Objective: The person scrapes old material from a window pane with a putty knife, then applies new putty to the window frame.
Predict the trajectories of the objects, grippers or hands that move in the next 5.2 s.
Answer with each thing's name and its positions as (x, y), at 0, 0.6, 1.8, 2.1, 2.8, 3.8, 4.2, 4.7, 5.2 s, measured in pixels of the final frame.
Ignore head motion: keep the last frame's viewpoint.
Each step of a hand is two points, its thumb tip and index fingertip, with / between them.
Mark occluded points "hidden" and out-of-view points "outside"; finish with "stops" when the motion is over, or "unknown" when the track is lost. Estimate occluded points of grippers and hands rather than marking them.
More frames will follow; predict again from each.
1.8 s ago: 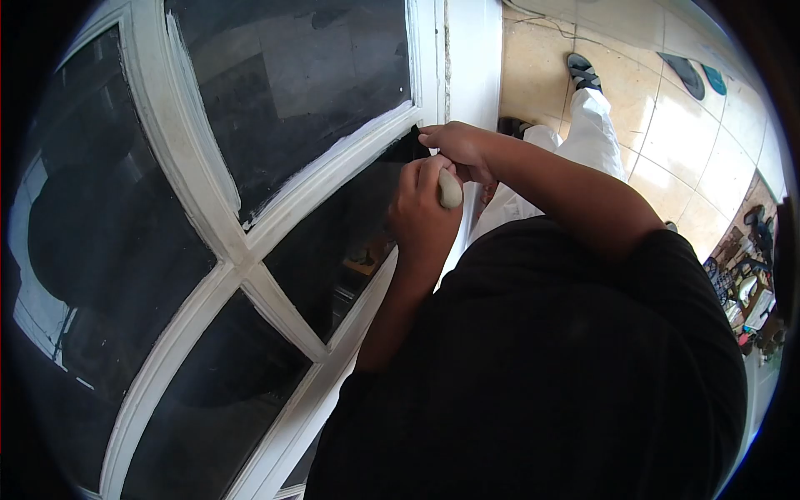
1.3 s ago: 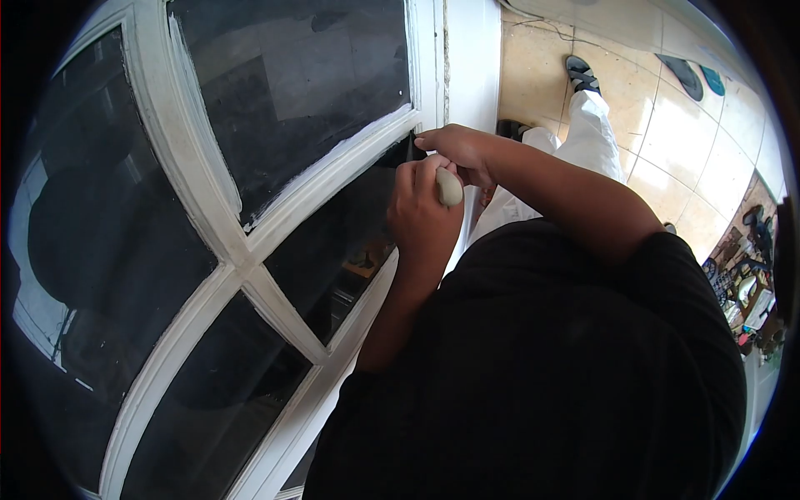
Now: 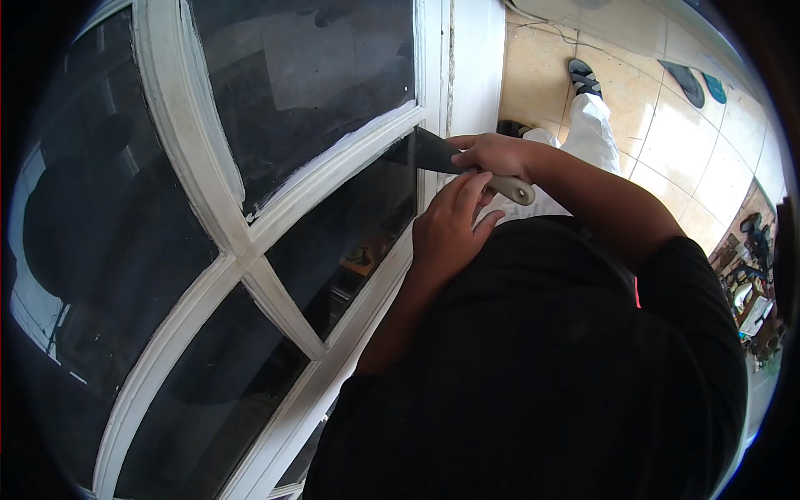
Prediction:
putty knife with beige handle: (472, 169) (476, 147) (453, 142) stops
left hand: (500, 216)/(486, 176) (480, 201)/(458, 167) unknown
right hand: (457, 160)/(445, 149) (458, 142)/(481, 152) (430, 137)/(443, 142) stops

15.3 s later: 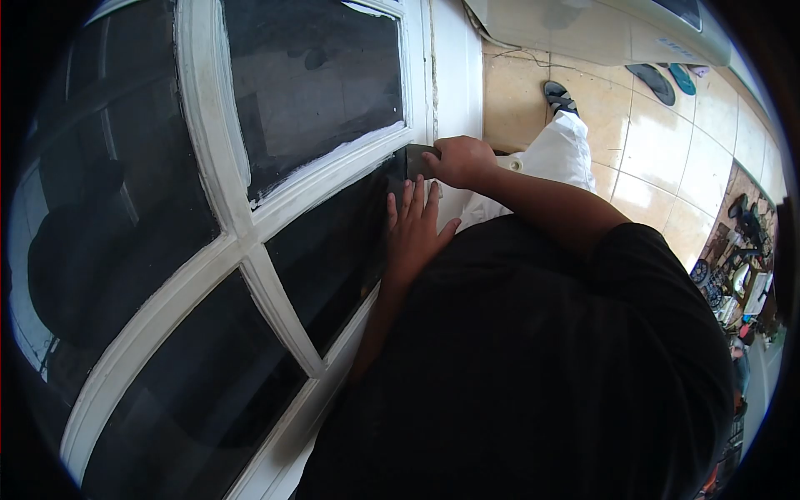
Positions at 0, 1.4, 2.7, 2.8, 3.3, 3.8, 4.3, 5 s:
putty knife with beige handle: (455, 162) (439, 159) stops
right hand: (427, 156)/(444, 157) (414, 161)/(427, 158) stops

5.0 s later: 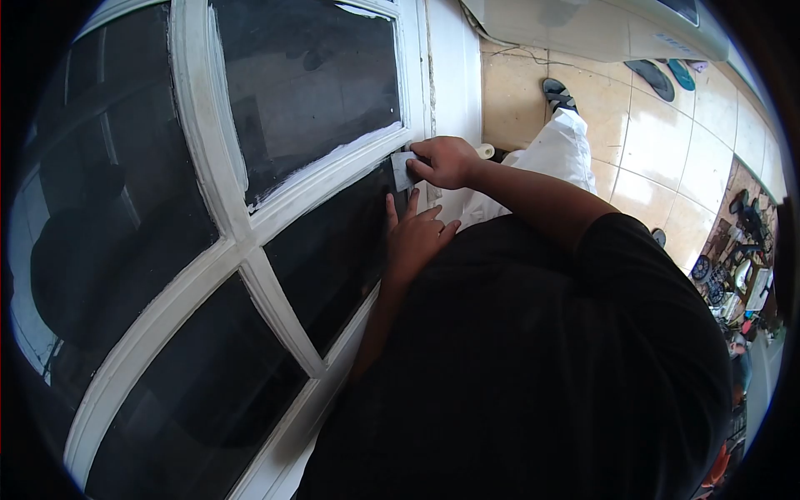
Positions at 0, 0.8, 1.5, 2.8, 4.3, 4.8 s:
putty knife with beige handle: (436, 162) (433, 163) (434, 163) (429, 168) (492, 143) (582, 67)
left hand: (459, 226)/(440, 230) (459, 226)/(441, 218) (459, 223)/(440, 218) (454, 219)/(438, 230) (460, 214)/(448, 208) (431, 137)/(429, 138)
right hand: (415, 163)/(425, 160) (408, 164)/(418, 160) (407, 165)/(415, 160) (403, 169)/(414, 167) (462, 146)/(475, 140) (548, 82)/(546, 62)

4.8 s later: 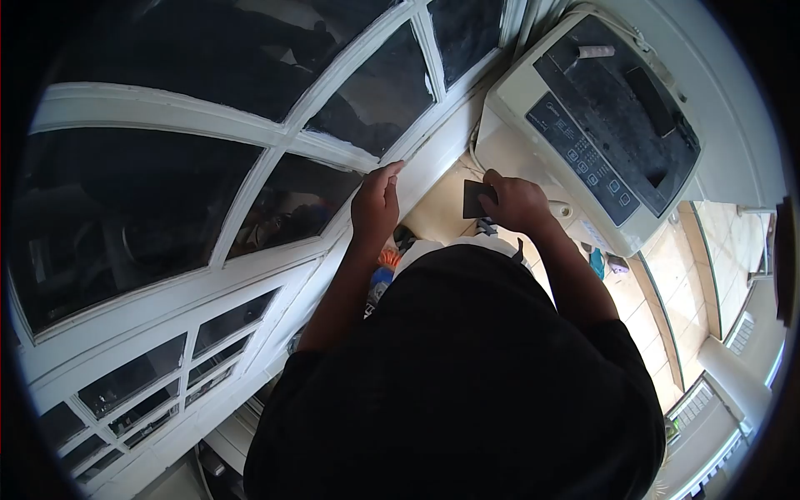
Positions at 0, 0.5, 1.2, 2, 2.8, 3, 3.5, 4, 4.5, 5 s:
putty knife with beige handle: (510, 204) (534, 197) (547, 180) (538, 194) (513, 205) (513, 201) (509, 196) (459, 204) (367, 260) (379, 303)
left hand: (402, 180)/(399, 180) (374, 267)/(364, 263) (383, 220)/(375, 240) (337, 221)/(328, 239) (306, 253)/(270, 228) (296, 209)/(244, 165) (323, 268)/(307, 277) (313, 298)/(302, 295) (328, 305)/(326, 294) (348, 318)/(348, 315)
right hand: (485, 199)/(493, 189) (512, 202)/(519, 169) (526, 176)/(508, 158) (512, 169)/(509, 156) (491, 188)/(502, 191) (491, 186)/(502, 191) (485, 188)/(498, 186) (448, 211)/(446, 189) (368, 270)/(361, 255) (378, 308)/(374, 291)

